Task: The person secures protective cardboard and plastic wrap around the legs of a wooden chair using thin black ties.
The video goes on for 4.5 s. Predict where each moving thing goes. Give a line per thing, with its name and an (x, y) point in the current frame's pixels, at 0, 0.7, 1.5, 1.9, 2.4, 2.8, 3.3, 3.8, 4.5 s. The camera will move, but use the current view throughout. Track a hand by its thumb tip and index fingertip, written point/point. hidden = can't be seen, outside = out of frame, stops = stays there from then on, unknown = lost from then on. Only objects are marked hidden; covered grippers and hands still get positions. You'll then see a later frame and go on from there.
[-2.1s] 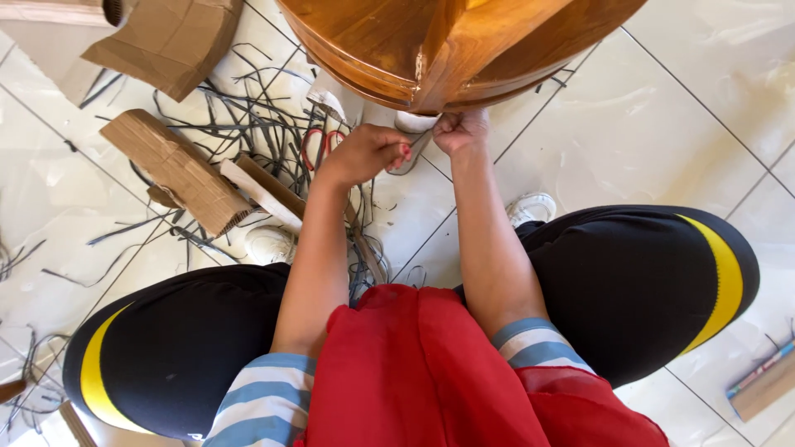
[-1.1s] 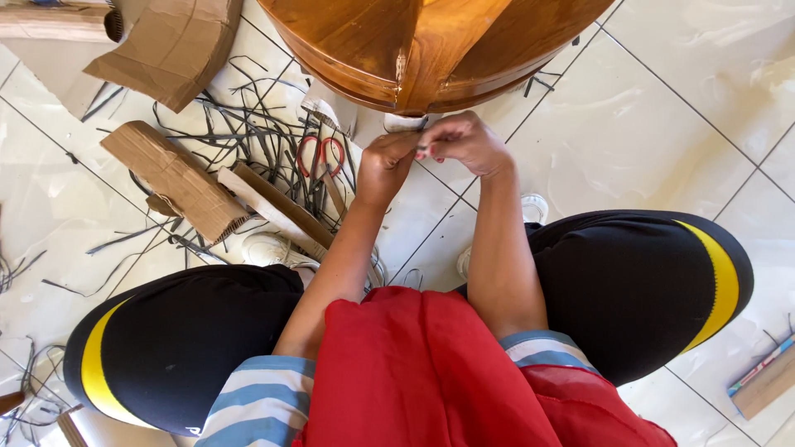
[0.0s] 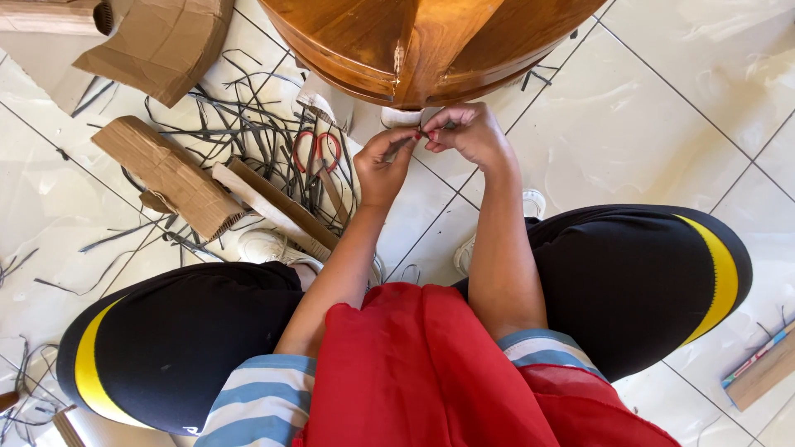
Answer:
thin black tie: (420, 132) (414, 131) (413, 141) (415, 144) (417, 145) (426, 138) (420, 134) (408, 140) (400, 142)
left hand: (414, 137)/(415, 133) (406, 134)/(387, 113) (416, 147)/(402, 110) (409, 148)/(404, 151) (412, 146)/(412, 138) (410, 139)/(412, 135) (409, 144)/(412, 140) (404, 153)/(403, 148) (371, 202)/(361, 194)
right hand: (432, 136)/(429, 128) (425, 139)/(426, 129) (428, 135)/(421, 136) (426, 138)/(426, 138) (424, 145)/(424, 140) (450, 121)/(453, 115) (449, 100)/(448, 100) (450, 120)/(450, 117) (412, 202)/(407, 198)

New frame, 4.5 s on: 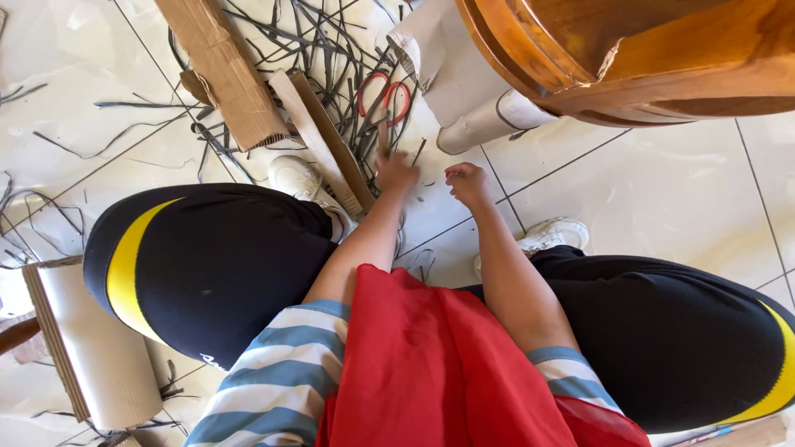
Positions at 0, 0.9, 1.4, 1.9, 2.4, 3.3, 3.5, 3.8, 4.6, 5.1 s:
thin black tie: (417, 154) (436, 160) (457, 156) (467, 158) (504, 139) (478, 135) (486, 140) (469, 145) (464, 143) (460, 145)
left hand: (416, 167)/(406, 153) (443, 189)/(453, 189) (416, 186)/(427, 189) (423, 127)/(430, 107) (495, 94)/(501, 88) (446, 133)/(449, 142) (449, 170)/(451, 178) (455, 151)/(458, 155) (471, 152)/(466, 137) (456, 160)/(456, 149)
right hand: (451, 181)/(446, 175) (445, 166)/(441, 161) (521, 160)/(529, 150) (574, 110)/(587, 109) (547, 112)/(554, 108) (493, 155)/(495, 147) (507, 158)/(506, 150) (479, 167)/(480, 157) (446, 172)/(455, 162) (463, 149)/(468, 144)

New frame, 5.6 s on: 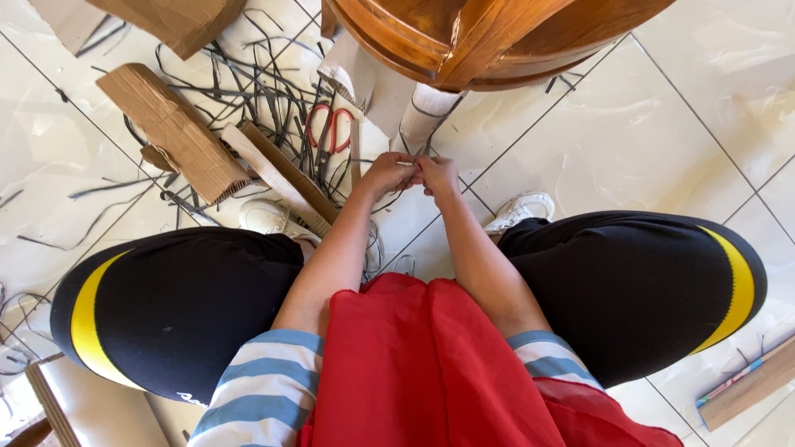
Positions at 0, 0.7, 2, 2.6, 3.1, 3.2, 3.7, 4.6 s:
thin black tie: (414, 155) (420, 151) (422, 140) (420, 143) (417, 145) (417, 152) (419, 153) (432, 148)
left hand: (417, 169)/(414, 161) (406, 155)/(410, 163) (381, 124)/(391, 135) (391, 134)/(397, 138) (398, 158)/(406, 159) (396, 159)/(406, 161) (411, 145)/(418, 145) (424, 147)/(421, 143)
right hand: (418, 159)/(418, 165) (472, 140)/(456, 149) (518, 120)/(505, 128) (442, 144)/(441, 139) (440, 136)/(439, 140) (446, 135)/(445, 137) (447, 129)/(460, 131) (432, 160)/(434, 161)

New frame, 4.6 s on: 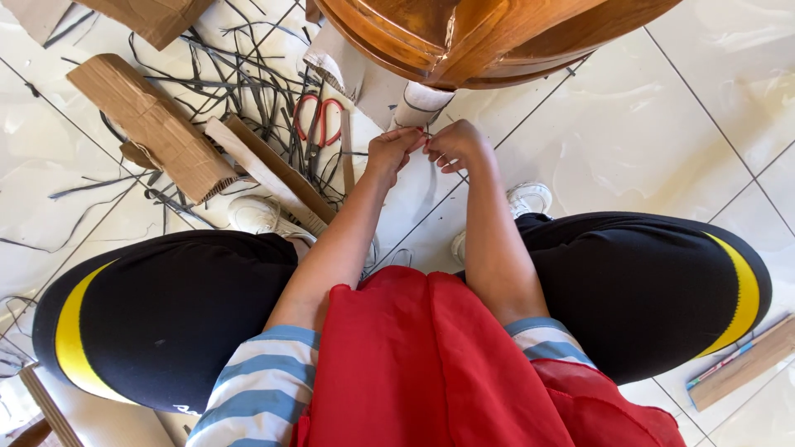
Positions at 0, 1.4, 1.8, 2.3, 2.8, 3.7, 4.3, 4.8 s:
left hand: (419, 134)/(416, 130) (421, 134)/(419, 133) (419, 134)/(418, 132) (419, 136)/(418, 132) (422, 137)/(419, 133) (422, 133)/(419, 132) (417, 138)/(412, 133) (400, 134)/(380, 135)
right hand: (428, 148)/(429, 149) (445, 135)/(442, 126) (428, 144)/(433, 136) (430, 137)/(431, 132) (436, 130)/(442, 119) (432, 139)/(437, 119) (436, 139)/(440, 128) (465, 112)/(467, 110)

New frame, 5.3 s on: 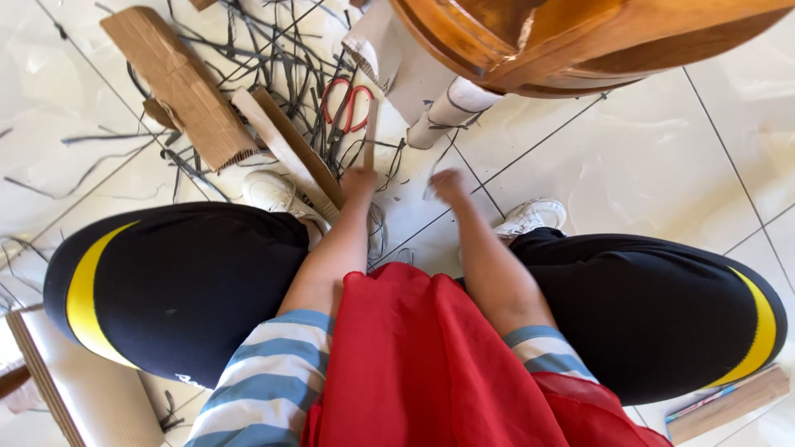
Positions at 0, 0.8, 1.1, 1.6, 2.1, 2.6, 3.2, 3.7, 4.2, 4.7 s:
thin black tie: hidden (372, 141) (369, 143) (426, 146) (392, 111) (434, 151) (475, 120) (457, 124) (458, 121) (445, 149)
left hand: (373, 166)/(367, 173) (401, 189)/(397, 176) (378, 177)/(373, 171) (422, 133)/(428, 120) (328, 62)/(320, 48) (368, 83)/(364, 66) (440, 75)/(452, 73) (447, 61)/(456, 60) (442, 66)/(451, 54) (391, 116)/(367, 114)
right hand: (444, 189)/(443, 186) (425, 194)/(420, 189) (424, 189)/(419, 185) (414, 166)/(415, 144) (436, 160)/(436, 158) (515, 115)/(522, 108) (493, 102)/(496, 103) (469, 96)/(478, 94) (474, 106)/(476, 104) (456, 149)/(451, 150)

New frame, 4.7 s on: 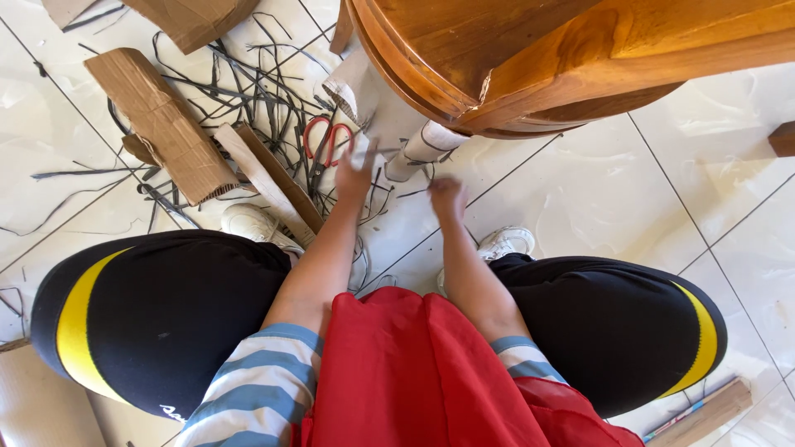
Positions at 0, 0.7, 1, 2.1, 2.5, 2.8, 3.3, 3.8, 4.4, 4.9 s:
thin black tie: (426, 181) (412, 196) (405, 200) (399, 200) (400, 203) (402, 196) (401, 188) (402, 187) (409, 186) (405, 193)
left hand: (376, 151)/(352, 149) (390, 194)/(395, 191) (398, 189)/(399, 188) (398, 212)/(402, 215) (406, 219)/(413, 224) (392, 202)/(393, 195) (394, 182)/(399, 173) (393, 197)/(396, 190) (409, 187)/(404, 187) (402, 199)/(392, 177)
right hand: (437, 182)/(432, 184) (398, 229)/(400, 227) (384, 228)/(385, 225) (403, 187)/(405, 187) (400, 189)/(405, 187) (399, 193)/(404, 189) (402, 194)/(408, 191) (407, 184)/(404, 181) (412, 188)/(409, 181) (408, 191)/(406, 186)

